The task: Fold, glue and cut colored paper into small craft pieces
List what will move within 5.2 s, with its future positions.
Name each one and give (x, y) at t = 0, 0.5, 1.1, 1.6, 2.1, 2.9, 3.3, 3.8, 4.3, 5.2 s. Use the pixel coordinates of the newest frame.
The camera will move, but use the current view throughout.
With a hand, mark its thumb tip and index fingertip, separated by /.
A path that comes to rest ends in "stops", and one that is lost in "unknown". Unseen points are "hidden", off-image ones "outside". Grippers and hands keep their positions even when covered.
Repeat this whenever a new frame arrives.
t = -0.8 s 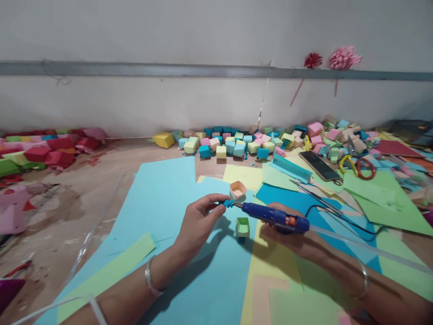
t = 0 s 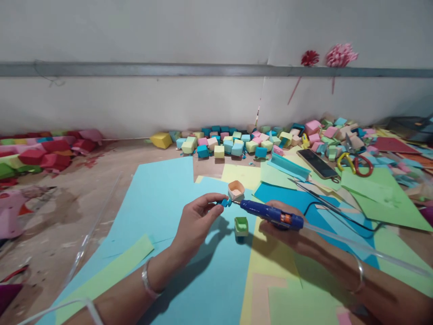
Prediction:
blue hot glue gun: (272, 214) (275, 212) (306, 205) (384, 161) (373, 200) (381, 206) stops
small blue folded paper strip: (226, 202) (226, 202) (224, 199) (218, 192) (224, 201) (232, 204) (248, 214) (250, 216) (241, 224) hidden
left hand: (224, 206)/(226, 199) (225, 206)/(226, 199) (223, 204)/(223, 198) (223, 199)/(216, 192) (230, 208)/(219, 198) (233, 218)/(221, 204) (238, 232)/(239, 217) (237, 230)/(242, 217) (242, 230)/(243, 217) (240, 234)/(243, 217)
right hand: (261, 225)/(265, 220) (262, 224)/(264, 217) (281, 211)/(282, 210) (376, 174)/(385, 162) (385, 205)/(382, 188) (232, 203)/(236, 200) (252, 219)/(255, 220) (256, 220)/(256, 219) (250, 228)/(243, 229) (250, 224)/(254, 238)

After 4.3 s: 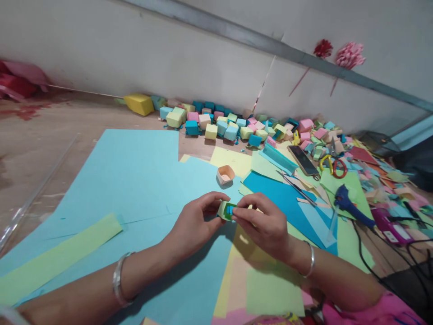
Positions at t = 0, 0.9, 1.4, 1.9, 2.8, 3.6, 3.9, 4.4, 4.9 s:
small blue folded paper strip: (230, 211) hidden hidden hidden hidden hidden hidden (238, 202) (236, 204)
small green paper box: (226, 211) (229, 212) (227, 206) (227, 207) (229, 206) (229, 205) (229, 205) (227, 202) (229, 205)
left hand: (229, 217)/(232, 204) (225, 221)/(231, 204) (220, 215)/(226, 199) (218, 220)/(226, 200) (219, 220)/(226, 195) (216, 220)/(220, 196) (217, 221)/(221, 197) (225, 203)/(218, 195) (218, 198)/(218, 189)
right hand: (239, 216)/(231, 217) (238, 212)/(240, 225) (239, 210)/(231, 212) (237, 212)/(232, 216) (239, 208)/(232, 213) (239, 210)/(227, 207) (239, 209)/(228, 209) (238, 209)/(228, 209) (242, 211)/(232, 194)

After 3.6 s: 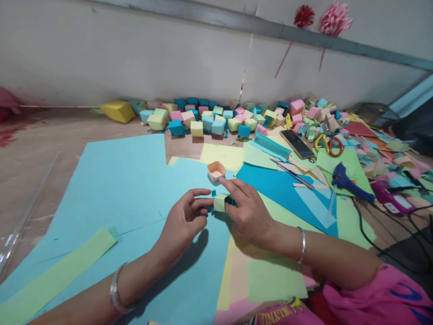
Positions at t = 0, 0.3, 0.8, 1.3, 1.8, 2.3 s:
blue hot glue gun: (348, 184) (348, 184) (348, 184) (348, 184) (348, 184) (340, 177)
small blue folded paper strip: hidden hidden (230, 199) (225, 201) (225, 206) (220, 202)
small green paper box: (221, 203) (220, 203) (217, 201) (218, 204) (215, 208) (211, 206)
left hand: (208, 221)/(210, 196) (209, 221)/(211, 196) (214, 202)/(207, 194) (207, 198)/(206, 189) (220, 210)/(225, 201) (220, 210)/(224, 197)
right hand: (232, 206)/(220, 205) (232, 205)/(221, 206) (229, 206)/(220, 207) (233, 208)/(219, 192) (261, 204)/(244, 184) (354, 194)/(354, 178)

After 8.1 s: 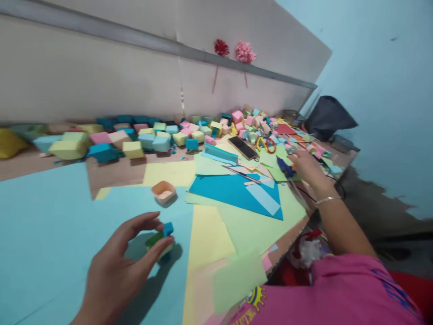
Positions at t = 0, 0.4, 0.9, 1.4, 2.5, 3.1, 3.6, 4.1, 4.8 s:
small blue folded paper strip: (168, 229) (151, 230) (163, 231) (170, 202) (177, 196) hidden hidden hidden hidden
small green paper box: (155, 241) (146, 270) (148, 261) (179, 223) (195, 209) hidden hidden hidden hidden
small peach paper box: (164, 192) (164, 192) (164, 192) (164, 192) (172, 198) stops
left hand: (169, 233)/(160, 215) (156, 237)/(138, 222) (159, 236)/(141, 233) (163, 219)/(150, 203) (164, 208)/(170, 190) (177, 200)/(175, 189) (171, 203)/(177, 189) (169, 206)/(177, 190) (175, 205)/(179, 188)
right hand: (292, 165)/(285, 160) (156, 256)/(160, 234) (155, 249)/(158, 234) (174, 209)/(178, 208) (183, 200)/(186, 201) (183, 200)/(186, 202) (182, 202)/(184, 197) (181, 202)/(183, 200) (186, 195)/(188, 199)

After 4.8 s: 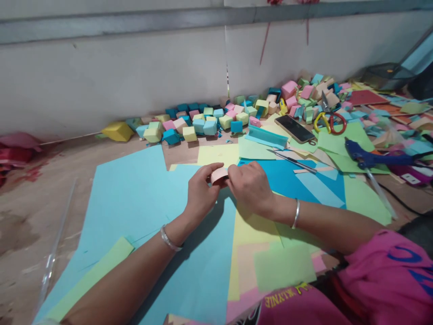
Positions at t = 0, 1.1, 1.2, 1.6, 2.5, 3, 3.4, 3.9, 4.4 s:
small green paper box: hidden (224, 190) (224, 190) (222, 184) (225, 177) (224, 173) (222, 174) hidden hidden
small peach paper box: (219, 176) (209, 175) (208, 175) (207, 172) (213, 170) stops
left hand: (220, 183)/(223, 168) (211, 179)/(210, 165) (209, 178)/(208, 164) (206, 177)/(208, 164) (215, 179)/(218, 160) (212, 164)/(216, 160) (215, 167)/(216, 159) (228, 183)/(219, 160) (225, 182)/(217, 163)
right hand: (230, 175)/(232, 179) (220, 182)/(225, 177) (219, 197)/(224, 177) (221, 194)/(223, 183) (222, 186)/(231, 176) (222, 183)/(227, 171) (220, 180)/(221, 173) (232, 174)/(229, 173) (224, 176)/(228, 173)

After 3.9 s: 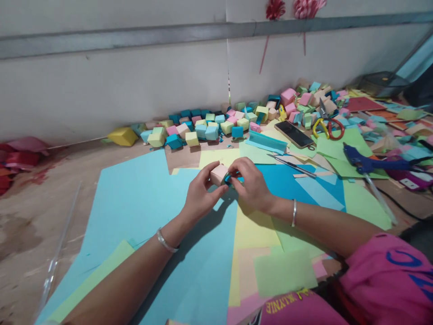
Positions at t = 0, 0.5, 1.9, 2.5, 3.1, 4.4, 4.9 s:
small peach paper box: (219, 175) (218, 175) (222, 180) (220, 177) (228, 171) (224, 171) (223, 173)
left hand: (230, 187)/(221, 164) (226, 185)/(219, 167) (226, 189)/(220, 161) (224, 183)/(215, 158) (226, 181)/(219, 166) (223, 180)/(209, 165) (225, 185)/(217, 165)
right hand: (234, 178)/(231, 176) (226, 180)/(229, 177) (242, 175)/(231, 172) (226, 189)/(217, 173) (228, 174)/(229, 164) (228, 172)/(223, 159) (230, 183)/(217, 165)

